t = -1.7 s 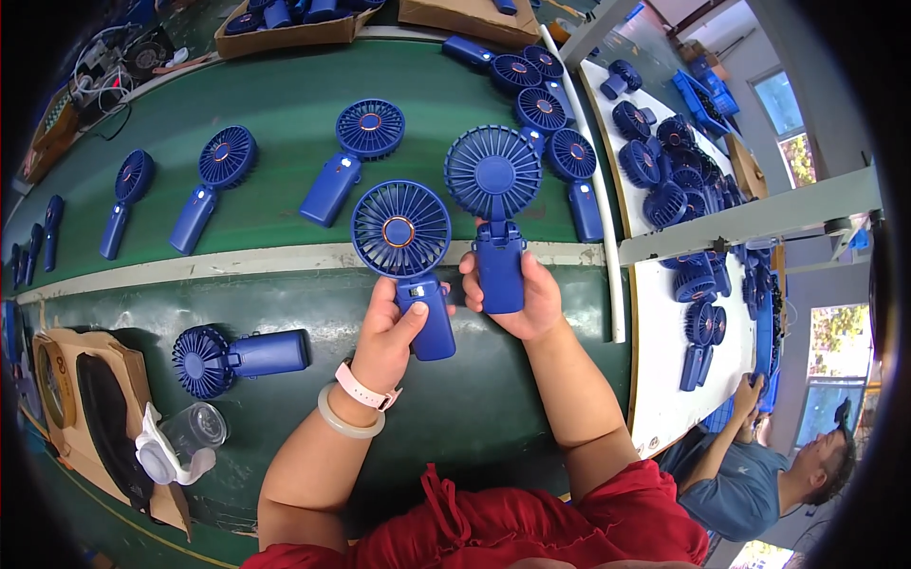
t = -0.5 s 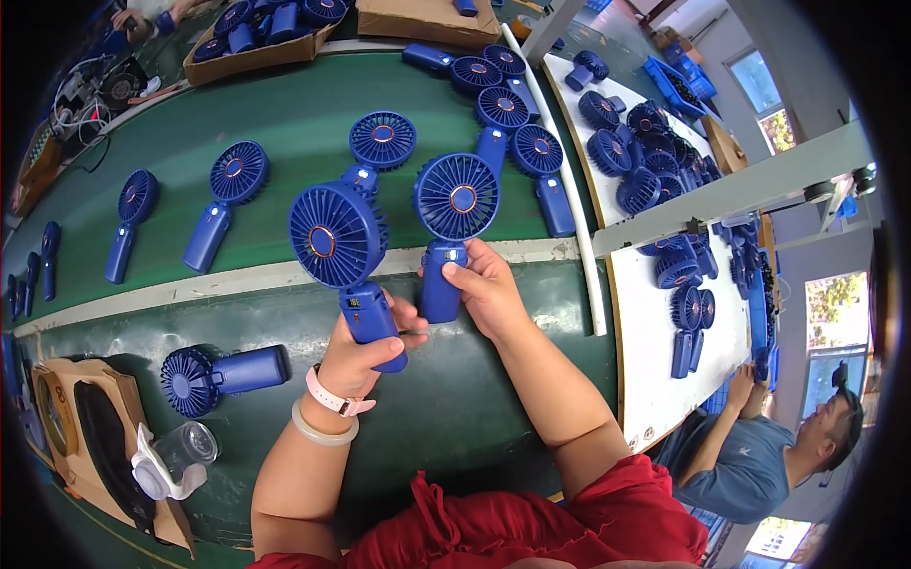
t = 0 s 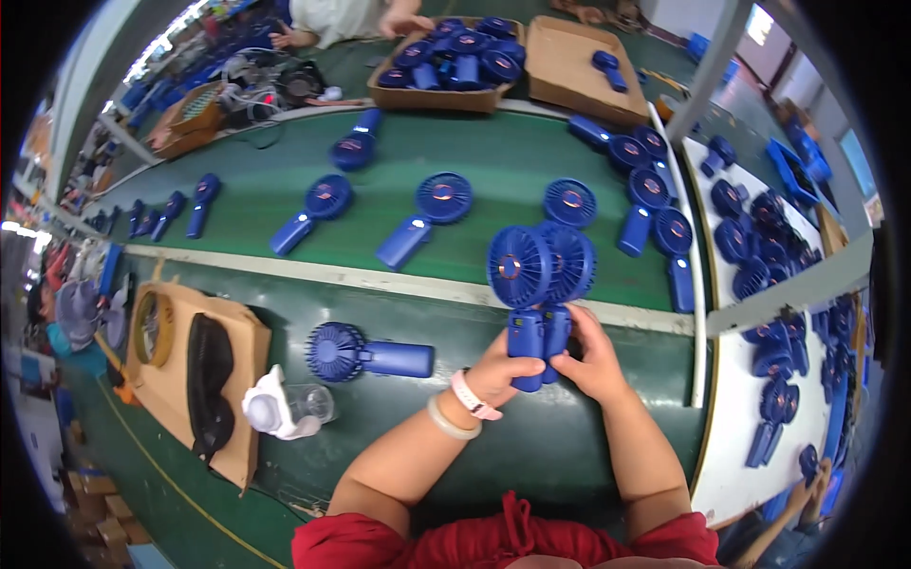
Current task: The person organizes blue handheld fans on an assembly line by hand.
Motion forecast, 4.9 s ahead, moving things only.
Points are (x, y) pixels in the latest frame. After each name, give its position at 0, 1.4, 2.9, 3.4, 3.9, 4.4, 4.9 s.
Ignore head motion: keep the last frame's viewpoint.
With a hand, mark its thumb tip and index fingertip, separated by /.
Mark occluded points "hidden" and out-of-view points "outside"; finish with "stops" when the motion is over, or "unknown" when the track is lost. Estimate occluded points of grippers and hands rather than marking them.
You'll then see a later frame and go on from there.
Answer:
blue handheld fan: (522, 302) (508, 287) (479, 294) (477, 293) (477, 293) (481, 298) (487, 303)
blue handheld fan: (561, 296) (543, 280) (519, 286) (518, 285) (517, 284) (523, 286) (529, 287)
blue handheld fan: (568, 213) (603, 224) (598, 286) (597, 279) (594, 278) (598, 281) (597, 286)
left hand: (546, 363)/(552, 311) (532, 344)/(545, 303) (495, 355)/(520, 295) (494, 356)/(522, 296) (493, 355)/(520, 297) (510, 362)/(516, 291) (527, 364)/(520, 294)
right hand: (550, 356)/(563, 308) (599, 260)/(617, 229) (626, 305)/(569, 292) (603, 325)/(566, 294) (593, 329)/(563, 300) (585, 311)/(579, 291) (575, 318)/(580, 288)

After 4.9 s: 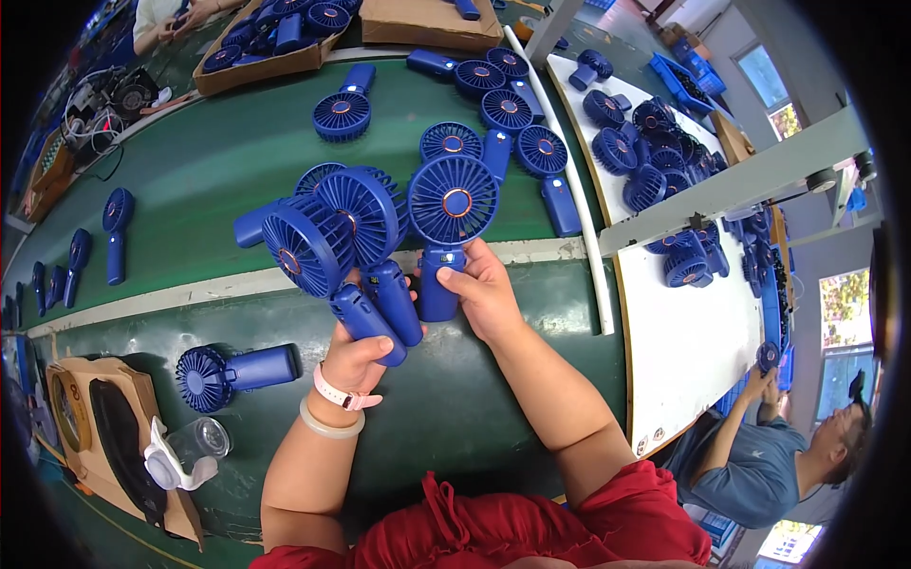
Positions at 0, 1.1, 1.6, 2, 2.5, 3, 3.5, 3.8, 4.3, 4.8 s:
blue handheld fan: (332, 283) (630, 301) hidden hidden hidden hidden hidden hidden hidden hidden
blue handheld fan: (374, 252) (623, 329) hidden hidden hidden hidden hidden hidden hidden hidden
blue handheld fan: (448, 235) (616, 373) (677, 328) (677, 328) hidden hidden hidden hidden hidden hidden
blue handheld fan: (282, 212) (282, 212) (282, 212) (375, 196) (414, 329) (370, 286) (370, 281) (377, 273) (361, 269) (382, 268)
left hand: (391, 342)/(370, 261) (446, 360)/(459, 314) (420, 328)/(407, 278) (388, 315)/(358, 267) (378, 306)/(425, 293) (374, 315)/(403, 274) (365, 317)/(393, 277) (387, 303)/(397, 277) (368, 297)/(379, 266) (381, 300)/(391, 271)
right hand: (440, 271)/(440, 236) (591, 404)/(623, 334) (638, 328)/(668, 304) (422, 228)/(423, 162) (498, 323)/(455, 243) (456, 253)/(458, 225) (449, 261)/(443, 239) (447, 264)/(440, 245) (424, 292)/(421, 286) (405, 335)/(399, 317)

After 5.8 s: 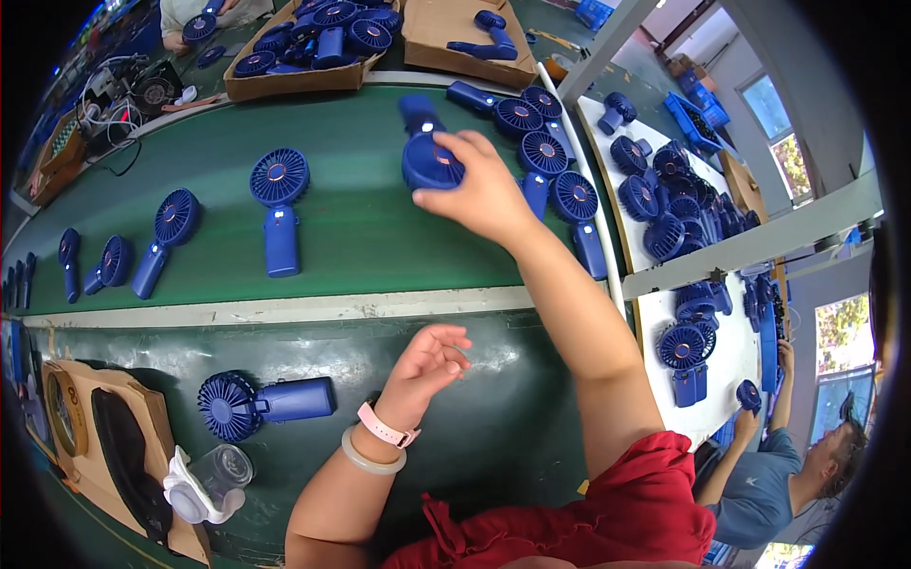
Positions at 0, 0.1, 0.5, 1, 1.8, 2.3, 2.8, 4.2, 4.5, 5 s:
blue handheld fan: (428, 147) (439, 205) (535, 360) (450, 282) (419, 312) (411, 311) (415, 308) (390, 302) (388, 317) (385, 319)
blue handheld fan: (531, 238) (531, 238) (531, 238) (512, 220) (505, 268) (507, 267) (512, 276) (440, 300) (446, 309) (444, 310)
blue handheld fan: (280, 206) (280, 206) (280, 206) (280, 206) (280, 206) (280, 206) (280, 206) (280, 206) (474, 200) (507, 274)
left hand: (451, 359)/(460, 331) (453, 355)/(465, 332) (444, 380)/(480, 336) (415, 344)/(451, 317) (438, 350)/(431, 309) (436, 346)/(425, 304) (434, 345)/(419, 302) (415, 379)/(429, 304) (428, 397)/(426, 310) (428, 397)/(428, 306)
right hand: (431, 200)/(447, 141) (473, 263)/(464, 188) (632, 341)/(558, 308) (510, 254)/(529, 220) (544, 277)/(485, 287) (549, 276)/(492, 278) (528, 292)/(500, 270) (457, 309)/(456, 272) (467, 244)/(488, 205) (500, 305)/(497, 265)

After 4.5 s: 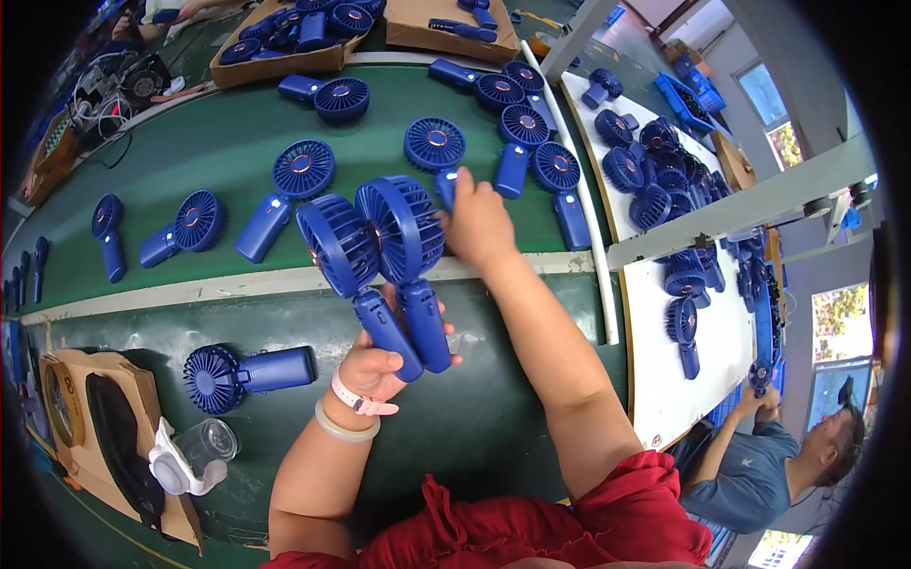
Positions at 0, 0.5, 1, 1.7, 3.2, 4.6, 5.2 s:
blue handheld fan: (359, 284) (356, 286) (355, 276) (339, 277) (600, 283) hidden hidden
blue handheld fan: (410, 270) (408, 270) (393, 263) (374, 260) (619, 314) hidden hidden
blue handheld fan: (443, 168) (466, 233) (473, 236) (471, 242) (612, 395) hidden hidden
blue handheld fan: (242, 376) (242, 376) (242, 376) (242, 376) (242, 376) (226, 500) (170, 445)
clear bottle with white cloth: (192, 454) (192, 454) (192, 454) (192, 454) (192, 454) hidden (226, 442)
left hand: (400, 363)/(397, 276) (399, 363)/(399, 273) (379, 345)/(401, 277) (369, 334)/(400, 270) (470, 369)/(483, 321) (317, 567)/(262, 497) (200, 510)/(168, 463)
right hand: (442, 216)/(463, 176) (471, 271)/(470, 233) (467, 265)/(465, 241) (464, 268)/(458, 242) (584, 395)/(604, 339) (220, 462)/(182, 400) (231, 449)/(204, 440)

